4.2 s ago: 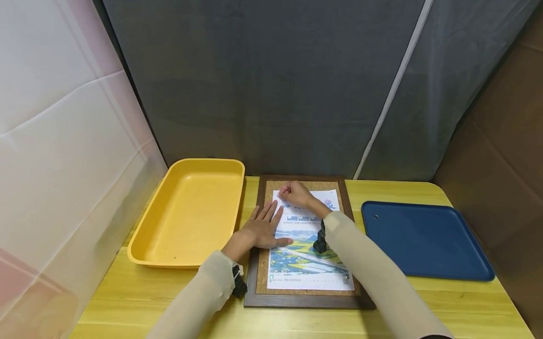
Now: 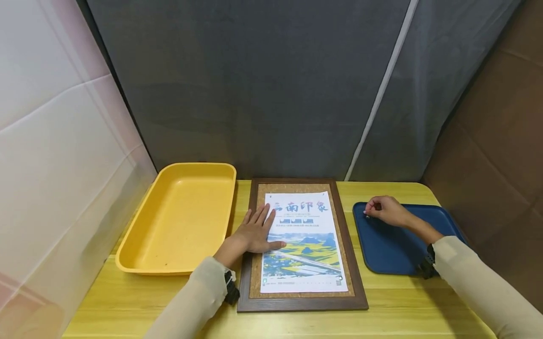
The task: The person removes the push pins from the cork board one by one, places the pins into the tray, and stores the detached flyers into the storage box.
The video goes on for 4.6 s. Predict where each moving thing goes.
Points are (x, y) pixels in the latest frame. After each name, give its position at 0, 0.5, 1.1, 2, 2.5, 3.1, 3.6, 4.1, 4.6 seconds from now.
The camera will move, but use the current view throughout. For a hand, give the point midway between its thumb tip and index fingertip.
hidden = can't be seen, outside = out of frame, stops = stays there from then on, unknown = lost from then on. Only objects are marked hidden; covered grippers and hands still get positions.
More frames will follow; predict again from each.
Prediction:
pink push pin: (366, 212) (375, 215) (379, 218) stops
right hand: (353, 212) (364, 216) (368, 218) (369, 216) (358, 219) (346, 229) (336, 247) (330, 264) (329, 274)

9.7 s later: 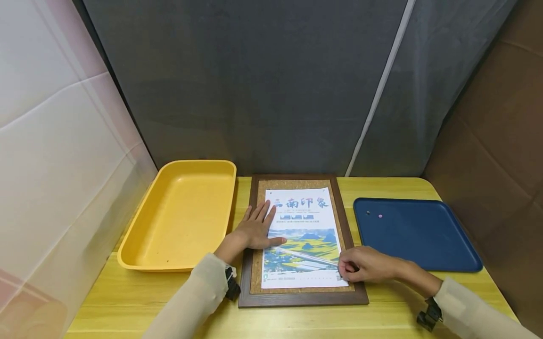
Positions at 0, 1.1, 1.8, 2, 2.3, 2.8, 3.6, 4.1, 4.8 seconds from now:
dark green push pin: (341, 275) (337, 259) (339, 246) (343, 241) (347, 236) (357, 228) (369, 224) stops
right hand: (330, 274) (327, 261) (329, 247) (333, 241) (337, 235) (346, 228) (357, 223) stops

